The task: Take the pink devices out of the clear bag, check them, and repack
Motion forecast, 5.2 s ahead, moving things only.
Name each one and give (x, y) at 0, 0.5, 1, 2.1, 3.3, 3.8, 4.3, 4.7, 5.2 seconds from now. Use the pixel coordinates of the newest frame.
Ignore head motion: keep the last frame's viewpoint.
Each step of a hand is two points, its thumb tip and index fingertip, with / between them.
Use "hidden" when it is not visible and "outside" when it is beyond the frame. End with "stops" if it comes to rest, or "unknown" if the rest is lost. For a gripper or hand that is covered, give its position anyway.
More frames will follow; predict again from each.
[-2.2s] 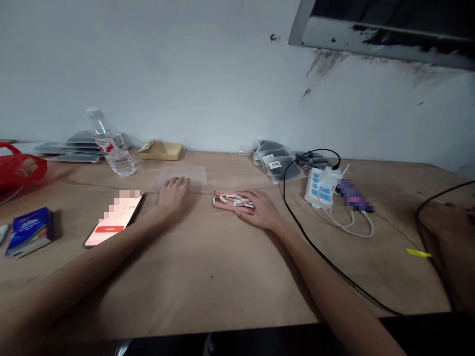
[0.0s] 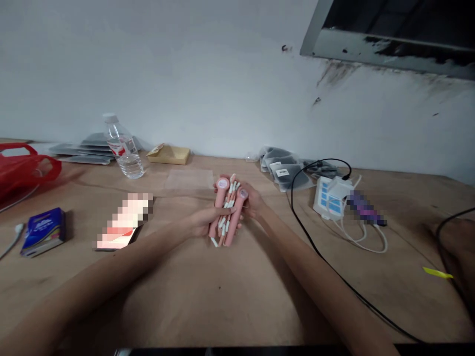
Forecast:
right hand: (238, 182)/(220, 182) (235, 170)/(214, 175) (229, 179)/(209, 178) (231, 172)/(211, 180) (245, 191)/(233, 190) (238, 215)/(232, 202) (239, 212)/(233, 204) (234, 217)/(230, 203) (235, 216)/(229, 204)

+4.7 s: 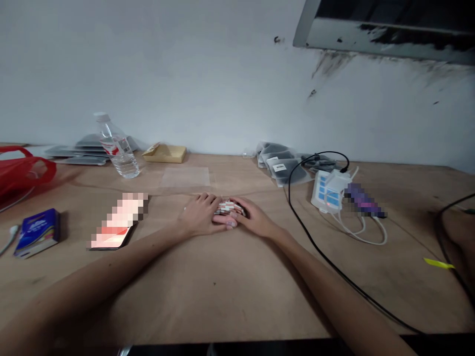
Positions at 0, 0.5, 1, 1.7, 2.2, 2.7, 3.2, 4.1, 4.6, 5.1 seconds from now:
pink-handled beaded jump rope bundle: (222, 210) (223, 209) (224, 209) (225, 210) (227, 211) (237, 209) (232, 210) (242, 196) (233, 212) (232, 210)
clear plastic bag: (186, 177) (186, 177) (186, 177) (186, 177) (186, 177) (186, 180) (188, 190) (196, 201) (204, 209) (205, 209)
left hand: (232, 227)/(223, 202) (230, 222)/(224, 202) (223, 221)/(224, 200) (216, 212)/(208, 191) (217, 214)/(216, 193) (204, 205)/(203, 189) (206, 193)/(201, 177) (216, 215)/(213, 185) (223, 228)/(224, 195) (225, 227)/(222, 198)
right hand: (230, 212)/(226, 199) (231, 211)/(225, 200) (230, 219)/(228, 197) (232, 220)/(231, 197) (225, 226)/(220, 203) (239, 217)/(237, 201) (236, 222)/(231, 202) (238, 202)/(243, 193) (236, 218)/(233, 202) (250, 197)/(246, 183)

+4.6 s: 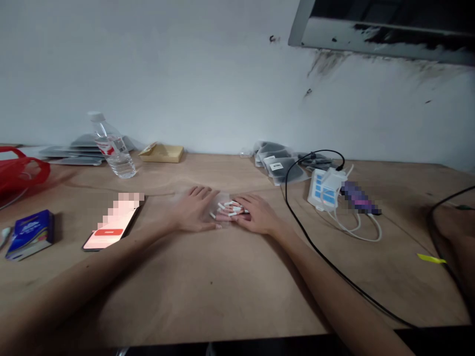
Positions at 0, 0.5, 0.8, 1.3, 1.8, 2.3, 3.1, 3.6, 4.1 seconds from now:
pink-handled beaded jump rope bundle: (230, 211) (229, 209) (223, 208) (218, 209) (209, 206) (209, 208) (209, 209) (208, 210) (209, 213)
left hand: (220, 227)/(220, 194) (222, 226)/(219, 197) (221, 223)/(218, 195) (223, 222)/(219, 194) (217, 218)/(214, 193) (219, 219)/(215, 194) (222, 224)/(219, 197) (224, 222)/(216, 194) (221, 233)/(222, 200)
right hand: (233, 217)/(230, 201) (246, 195)/(242, 182) (241, 195)/(238, 186) (238, 203)/(233, 188) (228, 214)/(222, 195) (233, 208)/(221, 199) (227, 219)/(223, 201) (229, 217)/(226, 198) (237, 209)/(232, 198)

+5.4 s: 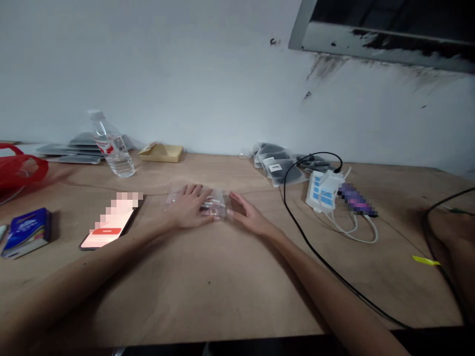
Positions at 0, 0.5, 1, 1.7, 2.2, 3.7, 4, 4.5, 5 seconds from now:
pink-handled beaded jump rope bundle: (204, 208) (203, 207) (201, 210) (222, 212) (221, 211) (221, 211) (221, 211) (220, 215) (209, 208)
clear plastic bag: (197, 204) (196, 205) (198, 208) (222, 212) (220, 211) (220, 211) (220, 211) (219, 215) (205, 207)
left hand: (219, 219)/(213, 194) (218, 220)/(213, 194) (208, 205)/(211, 197) (207, 209)/(205, 192) (205, 210)/(202, 197) (207, 209)/(202, 195) (211, 213)/(206, 195) (206, 212)/(209, 200) (219, 220)/(214, 194)
right hand: (227, 212)/(228, 190) (217, 226)/(219, 200) (222, 218)/(221, 199) (236, 207)/(231, 196) (235, 213)/(231, 198) (234, 211)/(231, 198) (237, 206)/(234, 195) (242, 199)/(239, 196) (238, 201)/(232, 203)

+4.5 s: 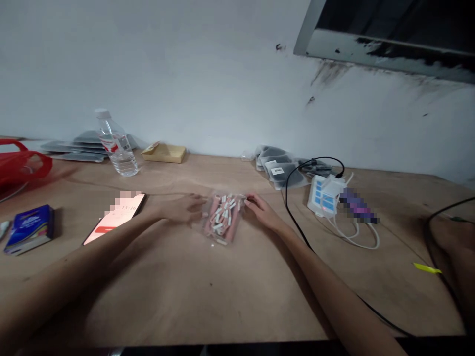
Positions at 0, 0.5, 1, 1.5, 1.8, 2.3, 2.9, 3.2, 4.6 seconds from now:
pink-handled beaded jump rope bundle: (222, 217) (211, 209) (211, 209) (212, 211) (213, 209) (218, 209) (215, 209) (224, 206) (235, 205)
clear plastic bag: (220, 217) (207, 208) (207, 208) (207, 210) (207, 208) (204, 207) (201, 206) (199, 205) (197, 195)
left hand: (208, 213)/(210, 201) (220, 222)/(216, 195) (219, 224)/(217, 196) (219, 224)/(217, 196) (220, 223)/(216, 197) (218, 220)/(214, 194) (214, 219)/(212, 191) (213, 217)/(210, 192) (202, 206)/(201, 195)
right hand: (244, 201)/(240, 198) (240, 203)/(234, 204) (237, 209)/(235, 194) (233, 216)/(228, 208) (232, 211)/(227, 209) (245, 204)/(239, 203) (239, 208)/(232, 208) (250, 202)/(245, 203) (238, 215)/(237, 197)

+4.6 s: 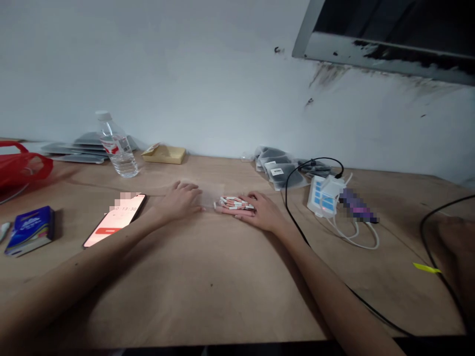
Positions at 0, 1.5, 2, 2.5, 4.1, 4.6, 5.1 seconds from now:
pink-handled beaded jump rope bundle: (235, 206) (226, 208) (221, 206) (217, 204) (216, 205) (217, 205) (221, 202)
clear plastic bag: (197, 196) (185, 177) stops
left hand: (202, 207)/(201, 196) (221, 218)/(224, 199) unknown
right hand: (238, 216)/(237, 198) (247, 199)/(240, 191) (246, 178)/(224, 185) (214, 186)/(207, 180) (222, 165)/(203, 171) (224, 164)/(201, 172) (244, 172)/(229, 178)

